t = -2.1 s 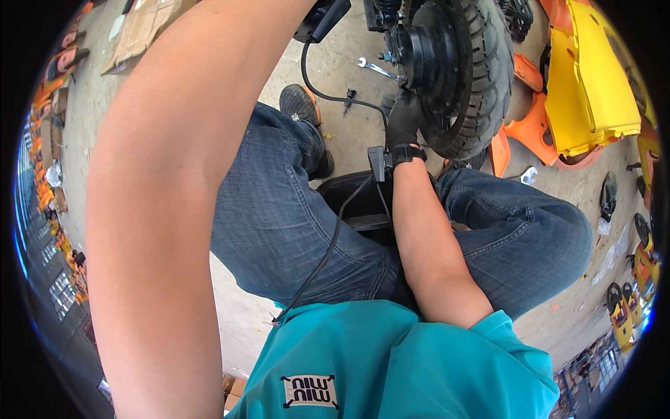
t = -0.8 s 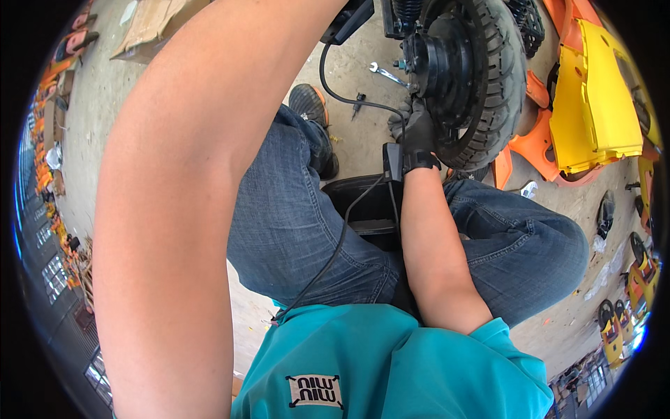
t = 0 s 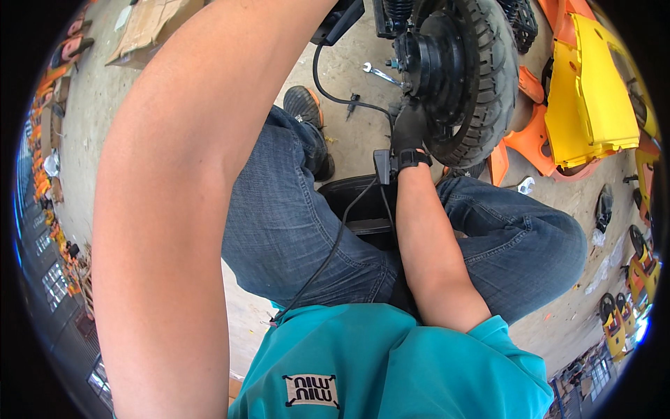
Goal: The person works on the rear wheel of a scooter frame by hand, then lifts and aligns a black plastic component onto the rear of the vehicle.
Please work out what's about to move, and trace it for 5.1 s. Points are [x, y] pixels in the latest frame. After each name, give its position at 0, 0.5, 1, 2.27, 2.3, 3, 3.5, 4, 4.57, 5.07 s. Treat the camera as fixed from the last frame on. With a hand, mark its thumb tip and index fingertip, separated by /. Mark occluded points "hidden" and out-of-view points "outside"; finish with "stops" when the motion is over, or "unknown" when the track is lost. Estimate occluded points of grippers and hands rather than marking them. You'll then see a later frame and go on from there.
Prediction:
black scooter frame with orange handlebar cover: [424, 29] [424, 29] [424, 29] [424, 29] [424, 29] [424, 29] [424, 29] [424, 29] outside outside
right hand: [410, 93]/[401, 97] [409, 93]/[406, 98] [411, 93]/[404, 94] [410, 95]/[402, 96] [410, 95]/[402, 96] [359, 95]/[355, 102] [499, 68]/[511, 63] unknown

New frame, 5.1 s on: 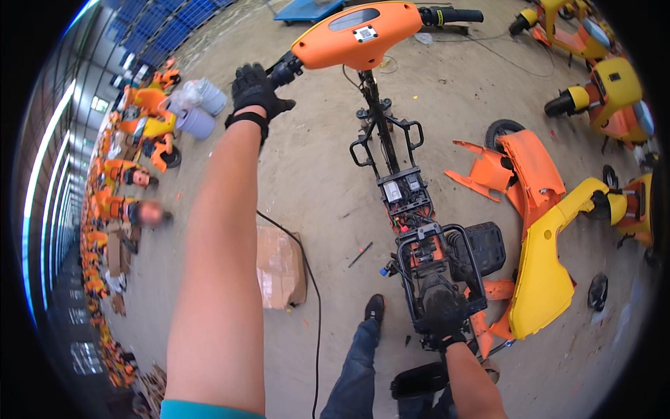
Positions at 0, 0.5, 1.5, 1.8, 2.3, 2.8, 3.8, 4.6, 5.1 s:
left hand: [288, 101]/[254, 65] [277, 89]/[271, 85] unknown
right hand: [431, 300]/[436, 297] [435, 307]/[440, 296] [435, 300]/[440, 295] [433, 302]/[440, 296] [434, 307]/[437, 292] [445, 300]/[438, 297] [426, 308]/[431, 305] stops

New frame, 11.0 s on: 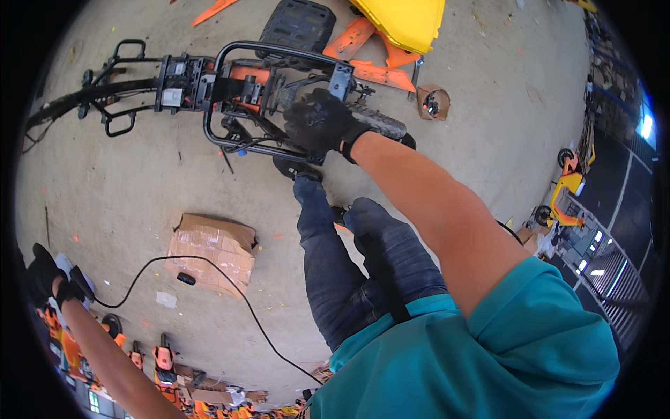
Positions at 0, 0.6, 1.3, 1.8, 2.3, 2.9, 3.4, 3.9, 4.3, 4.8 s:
black scooter frame with orange handlebar cover: [220, 86] [230, 75] [218, 87] [218, 95] [222, 84] [227, 85] [264, 78] [274, 77] [282, 87] [292, 113]
right hand: [295, 131]/[295, 126] [297, 131]/[291, 118] [303, 128]/[300, 123] [293, 128]/[292, 119] [292, 133]/[294, 127] [318, 114]/[302, 105] [327, 84]/[315, 78] [328, 84]/[310, 82] [332, 77]/[316, 76] [327, 72]/[311, 69]

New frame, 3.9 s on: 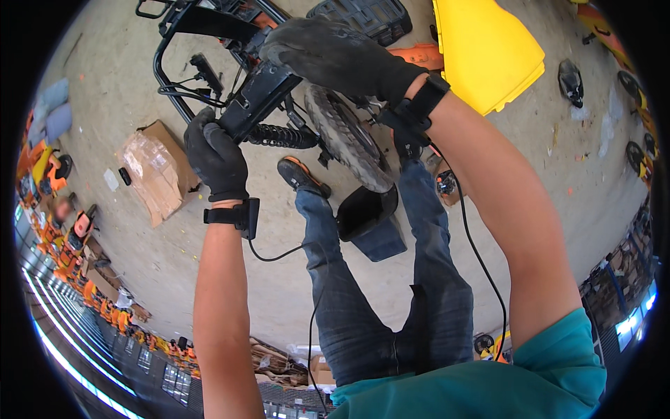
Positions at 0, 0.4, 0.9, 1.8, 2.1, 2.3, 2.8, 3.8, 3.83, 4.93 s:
black scooter frame with orange handlebar cover: [236, 26] [231, 42] [221, 79] [182, 56] [184, 65] [186, 63] [183, 57] [202, 53] [202, 53] [200, 62]
left hand: [212, 126]/[211, 113] [216, 120]/[214, 107] [227, 110]/[221, 101] [246, 109]/[230, 100] [253, 105]/[237, 102] [261, 102]/[243, 98] [264, 99]/[250, 93] [248, 107]/[234, 96] [249, 107]/[234, 96] [271, 90]/[256, 86]
right hand: [296, 67]/[272, 52] [301, 59]/[280, 47] [279, 43]/[269, 32] [314, 20]/[320, 9] [324, 16]/[334, 4] [321, 13]/outside [315, 5]/[339, 1] [292, 14]/[324, 9] [292, 14]/[324, 9] outside

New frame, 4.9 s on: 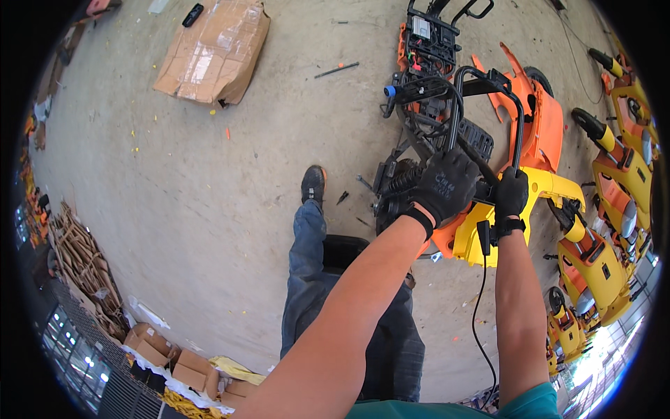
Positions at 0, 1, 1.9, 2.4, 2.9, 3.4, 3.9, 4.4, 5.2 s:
black scooter frame with orange handlebar cover: [427, 82] [443, 115] [456, 110] [429, 72] [409, 57] [418, 58] [439, 52] [458, 56] [488, 17]
left hand: [470, 184]/[469, 173] [462, 178]/[465, 167] [441, 173]/[443, 163] [453, 182]/[455, 172] [431, 187]/[432, 172] [435, 193]/[438, 179] [441, 186]/[443, 171] unknown
right hand: [510, 167]/[510, 174] [496, 169]/[501, 170] [492, 160]/[498, 168] [502, 168]/[504, 173] [492, 170]/[497, 176] [495, 173]/[500, 178] [491, 179]/[496, 180] [485, 176]/[493, 178] [449, 198]/[437, 211]

